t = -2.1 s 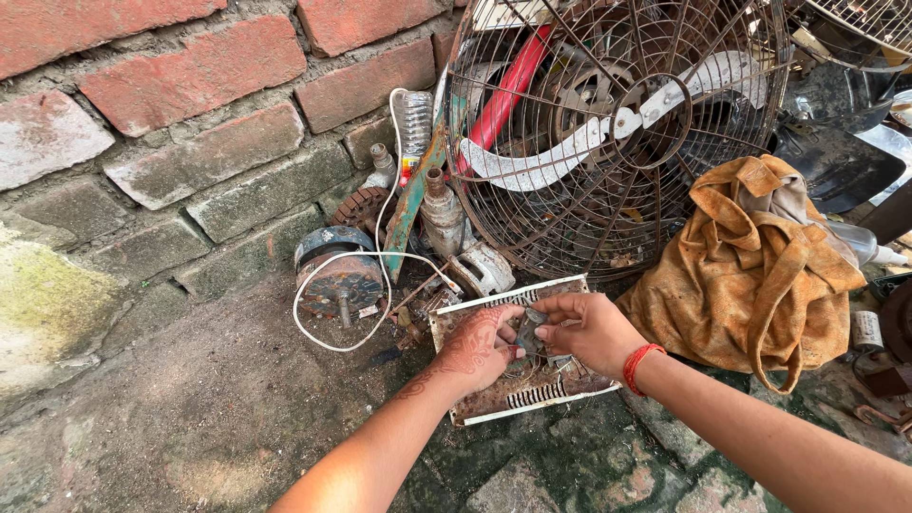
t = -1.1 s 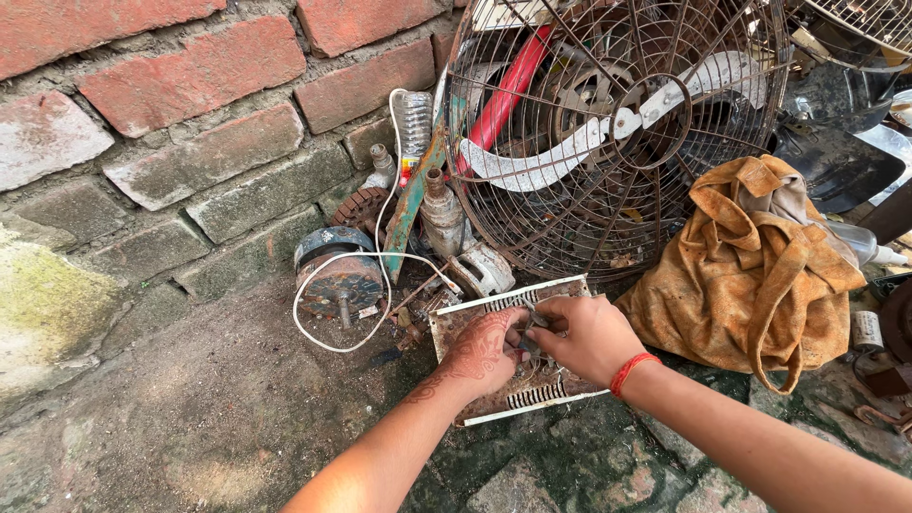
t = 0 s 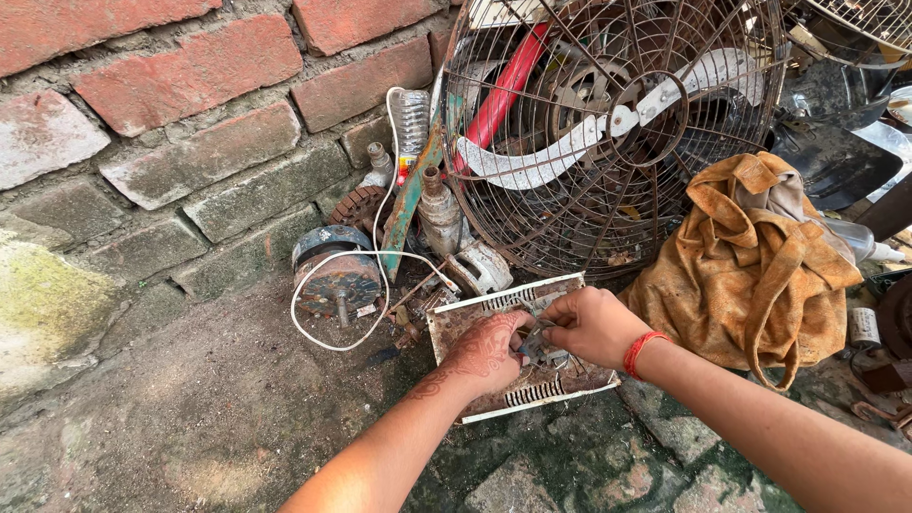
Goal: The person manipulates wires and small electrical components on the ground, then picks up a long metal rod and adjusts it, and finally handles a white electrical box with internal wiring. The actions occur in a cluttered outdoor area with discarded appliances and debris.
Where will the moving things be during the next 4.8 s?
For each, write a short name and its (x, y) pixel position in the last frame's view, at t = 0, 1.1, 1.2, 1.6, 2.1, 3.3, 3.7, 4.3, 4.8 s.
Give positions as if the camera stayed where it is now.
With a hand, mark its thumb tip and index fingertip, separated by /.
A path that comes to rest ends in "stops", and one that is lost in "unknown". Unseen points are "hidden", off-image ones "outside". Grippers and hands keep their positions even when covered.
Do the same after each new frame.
small grey wired metal component: (532, 342) (536, 343) (537, 344) (533, 347) (510, 337) (506, 317) (518, 325) (490, 344) (496, 345)
left hand: (525, 364)/(534, 330) (526, 363)/(535, 331) (527, 363)/(534, 330) (529, 368)/(523, 345) (517, 368)/(501, 349) (520, 365)/(481, 312) (537, 356)/(502, 302) (486, 326)/(455, 296) (466, 382)/(485, 341)
right hand: (549, 334)/(543, 322) (552, 330)/(538, 329) (552, 328)/(538, 330) (534, 338)/(536, 330) (518, 322)/(522, 312) (519, 306)/(524, 294) (520, 311)/(525, 305) (576, 326)/(579, 292) (585, 358)/(556, 299)

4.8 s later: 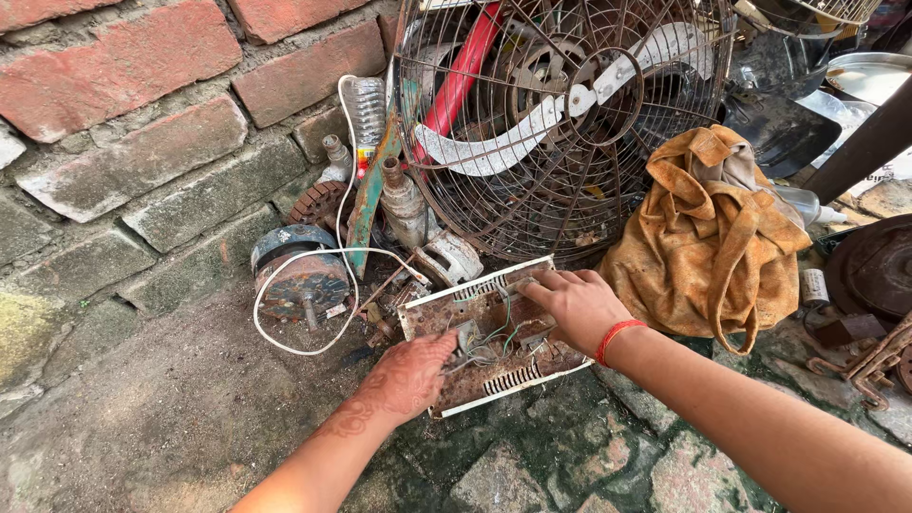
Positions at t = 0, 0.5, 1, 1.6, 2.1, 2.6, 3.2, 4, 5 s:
small grey wired metal component: (465, 338) (465, 338) (477, 345) (475, 341) (474, 331) (471, 331) (485, 325) (492, 327) (498, 338)
left hand: (438, 375)/(454, 332) (456, 371)/(484, 347) (467, 373)/(468, 328) (472, 373)/(463, 335) (476, 362)/(462, 308) (477, 370)/(465, 329) (486, 367)/(476, 330) (475, 345)/(475, 333) (482, 356)/(472, 345)
right hand: (554, 340)/(522, 284) (553, 330)/(524, 282) (553, 324)/(519, 282) (561, 307)/(517, 276) (550, 331)/(521, 277) (483, 281)/(482, 304) (500, 323)/(484, 301) (505, 321)/(494, 300) (516, 345)/(491, 317)

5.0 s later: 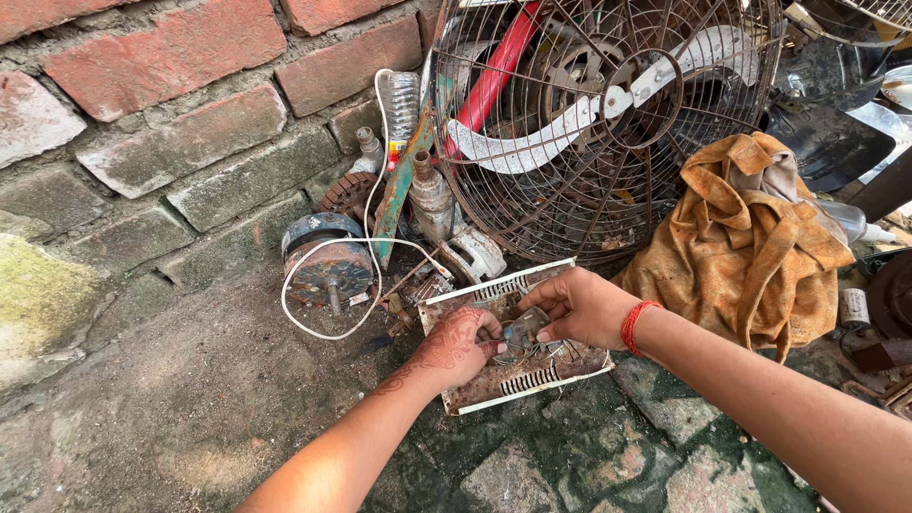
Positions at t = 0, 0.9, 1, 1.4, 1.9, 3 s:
small grey wired metal component: (522, 333) (491, 337) (491, 339) (487, 337) (494, 333) (492, 344)
left hand: (505, 351)/(495, 340) (482, 368)/(489, 338) (478, 366)/(483, 334) (478, 366)/(478, 327) (485, 366)/(483, 316) (473, 359)/(469, 348)
right hand: (540, 341)/(516, 312) (555, 381)/(530, 352) (555, 383)/(531, 356) (554, 388)/(530, 363) (532, 318)/(529, 293) (560, 352)/(533, 295)

